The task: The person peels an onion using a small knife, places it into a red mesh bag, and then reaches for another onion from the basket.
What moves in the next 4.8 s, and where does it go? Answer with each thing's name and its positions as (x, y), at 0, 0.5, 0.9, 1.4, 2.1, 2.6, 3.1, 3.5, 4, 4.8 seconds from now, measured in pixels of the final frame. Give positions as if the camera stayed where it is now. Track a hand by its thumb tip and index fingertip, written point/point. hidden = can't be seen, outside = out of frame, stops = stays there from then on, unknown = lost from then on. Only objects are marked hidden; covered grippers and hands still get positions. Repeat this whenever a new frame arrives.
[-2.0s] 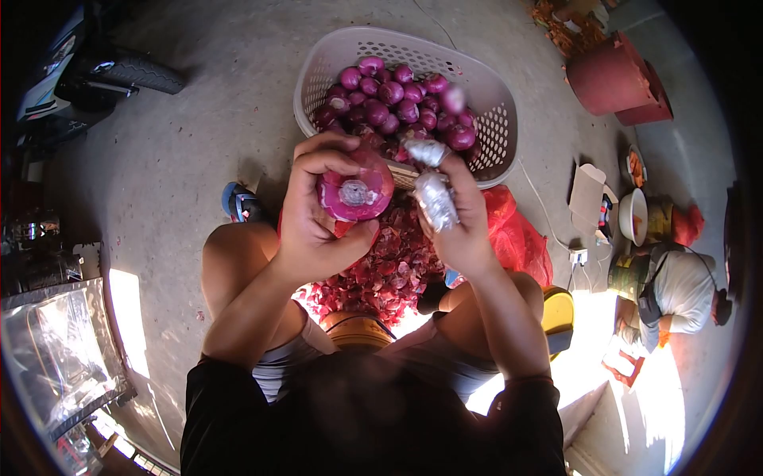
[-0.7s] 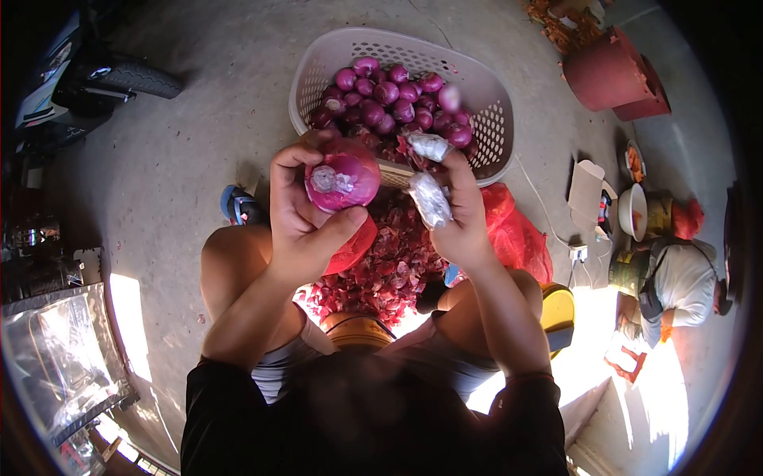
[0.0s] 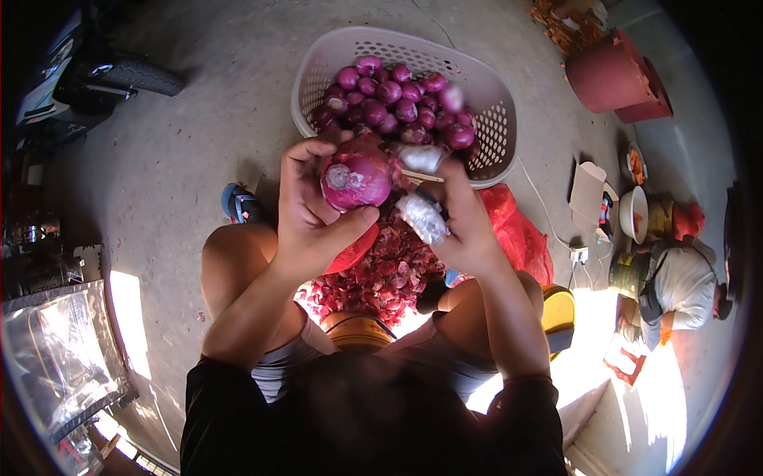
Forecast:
large red onion: (355, 176) (365, 184) (366, 186) (355, 174) (366, 189) (357, 183) (354, 189) stops
small blue-handled knife: (420, 190) (415, 205) (414, 200) (439, 179) (418, 206) (435, 184) (417, 193) (416, 200) (412, 199) (419, 196)
left hand: (374, 213)/(334, 145) (368, 223)/(372, 142) (383, 221)/(373, 145) (369, 212)/(342, 141) (368, 227)/(377, 143) (360, 223)/(353, 146) (363, 223)/(355, 172) (354, 223)/(357, 172) (352, 225)/(356, 173) (359, 227)/(354, 177)
right hand: (405, 210)/(420, 154) (409, 235)/(411, 176) (410, 223)/(405, 172) (426, 189)/(433, 144) (419, 231)/(406, 179) (421, 189)/(430, 141) (412, 227)/(410, 164) (414, 232)/(403, 172) (408, 224)/(403, 174) (409, 224)/(411, 160)

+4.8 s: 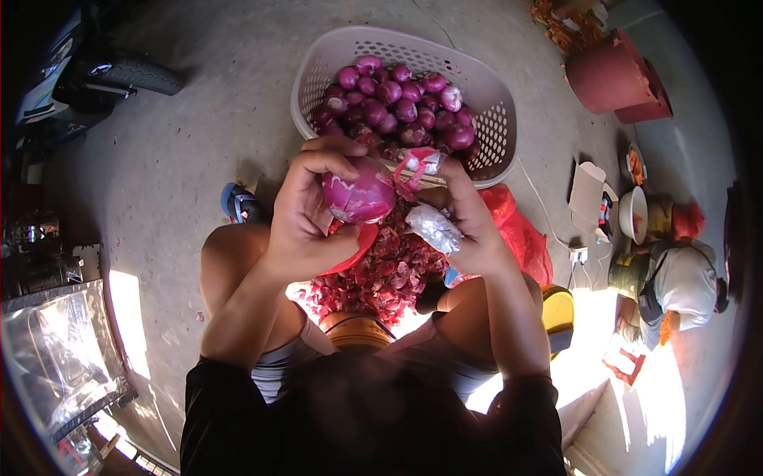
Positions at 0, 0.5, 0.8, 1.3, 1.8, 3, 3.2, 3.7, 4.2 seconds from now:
large red onion: (359, 190) (359, 186) (358, 187) (365, 195) (362, 198) (367, 202) (367, 203) (362, 198) (362, 201)
small blue-handled knife: (420, 196) (429, 178) (421, 195) (407, 190) (408, 196) (412, 199) (410, 199) (412, 197) (408, 201)
left hand: (359, 228)/(355, 178) (358, 220)/(362, 181) (355, 217)/(362, 181) (360, 224)/(355, 203) (361, 226)/(348, 206) (361, 236)/(339, 205) (361, 239)/(338, 204) (358, 240)/(330, 195) (355, 241)/(331, 196)
right hand: (410, 225)/(412, 160) (417, 190)/(434, 141) (410, 221)/(418, 158) (402, 216)/(405, 167) (406, 230)/(407, 178) (409, 235)/(406, 178) (409, 228)/(405, 178) (407, 234)/(411, 173) (407, 224)/(407, 186)

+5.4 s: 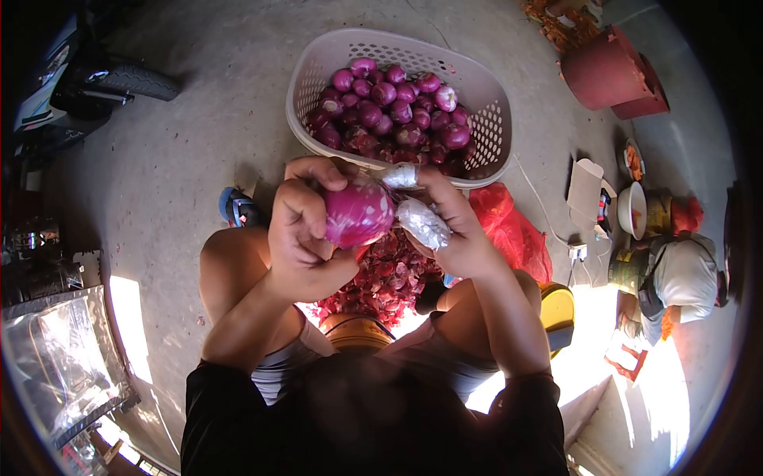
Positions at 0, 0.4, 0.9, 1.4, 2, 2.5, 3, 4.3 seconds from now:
large red onion: (358, 211) (349, 176) (350, 181) (347, 189) (342, 189) (341, 203) (328, 212) (344, 182)
small blue-handled knife: (403, 196) (434, 195) (404, 217) (406, 211) (401, 224) (407, 225) (411, 231) (391, 200)
left hand: (352, 245)/(322, 222) (324, 197)/(327, 128) (319, 193)/(341, 145) (329, 200)/(347, 146) (351, 184)/(354, 156) (306, 171)/(366, 186) (284, 172)/(367, 195) (376, 226)/(331, 152)
right hand: (397, 221)/(389, 178) (424, 210)/(426, 161) (403, 246)/(399, 188) (407, 238)/(402, 183) (407, 248)/(396, 209) (416, 248)/(398, 205) (406, 252)/(398, 223) (384, 228)/(400, 167)

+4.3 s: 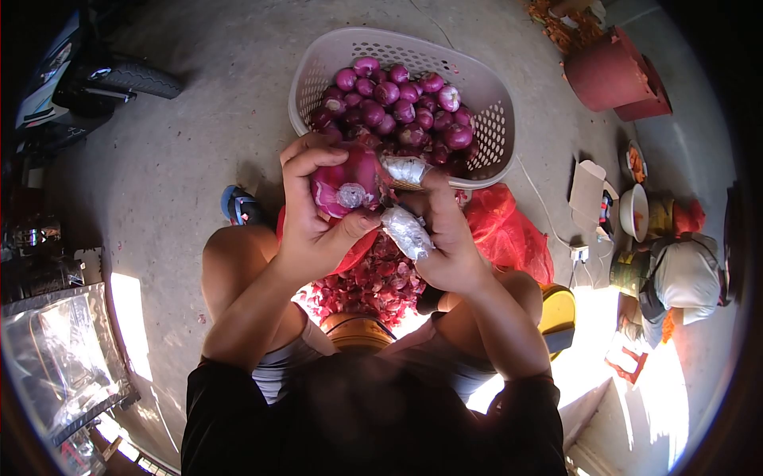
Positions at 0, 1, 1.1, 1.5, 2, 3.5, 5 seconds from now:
small blue-handled knife: (393, 200) (392, 200) (390, 200) (432, 172) (409, 208) (402, 205) (409, 214)
left hand: (378, 225)/(334, 151) (372, 222)/(325, 151) (373, 221)/(323, 149) (350, 212)/(313, 144) (345, 205)/(329, 148) (355, 205)/(329, 152) (317, 174)/(355, 153)
right hand: (386, 227)/(403, 167) (385, 229)/(396, 174) (383, 228)/(393, 177) (413, 194)/(427, 144) (394, 228)/(404, 171) (396, 233)/(401, 179) (402, 242)/(401, 185)

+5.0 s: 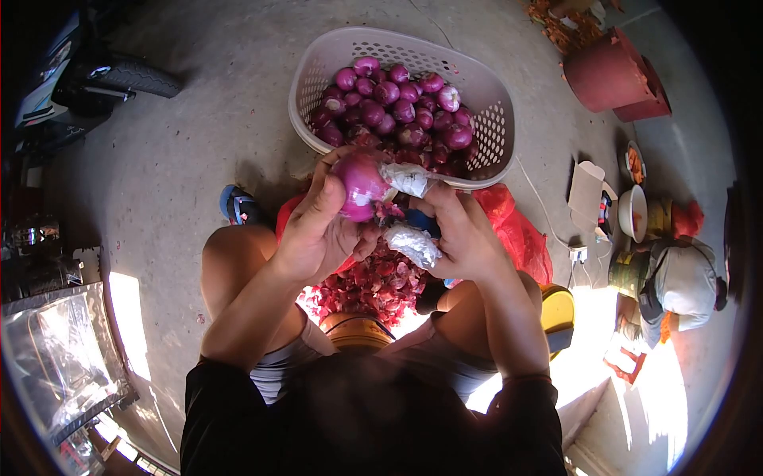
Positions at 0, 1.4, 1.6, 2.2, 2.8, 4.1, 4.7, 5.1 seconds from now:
small blue-handled knife: (410, 214) (428, 188) (411, 207) (412, 199) (411, 208) (415, 208) (410, 200) (423, 189)
left hand: (318, 174)/(357, 152) (321, 175)/(355, 144) (324, 175)/(351, 143) (334, 178)/(356, 150) (347, 188)/(351, 151) (334, 205)/(344, 150) (326, 189)/(353, 148) (317, 188)/(349, 148)
right hand: (403, 242)/(402, 185) (407, 208)/(426, 161) (401, 232)/(410, 176) (400, 216)/(405, 172) (403, 234)/(411, 177) (397, 230)/(418, 174) (389, 223)/(401, 179) (405, 206)/(420, 155)

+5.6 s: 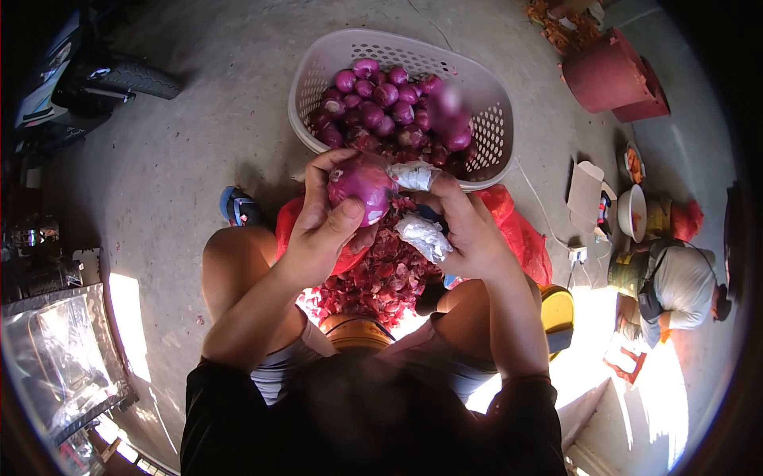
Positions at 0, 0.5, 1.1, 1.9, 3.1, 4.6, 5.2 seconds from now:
small blue-handled knife: (417, 208) (428, 197) (417, 199) (412, 202) (413, 202) (413, 198) (425, 199)
left hand: (348, 198)/(351, 151) (347, 198)/(361, 160) (374, 216)/(351, 158) (383, 228)/(346, 157) (387, 233)/(348, 156) (386, 226)/(352, 155) (353, 210)/(335, 145)
right hand: (415, 237)/(414, 183) (406, 221)/(417, 172) (405, 223)/(409, 171) (403, 224)/(405, 180) (408, 225)/(405, 179) (403, 219)/(408, 175) (408, 220)/(421, 160)

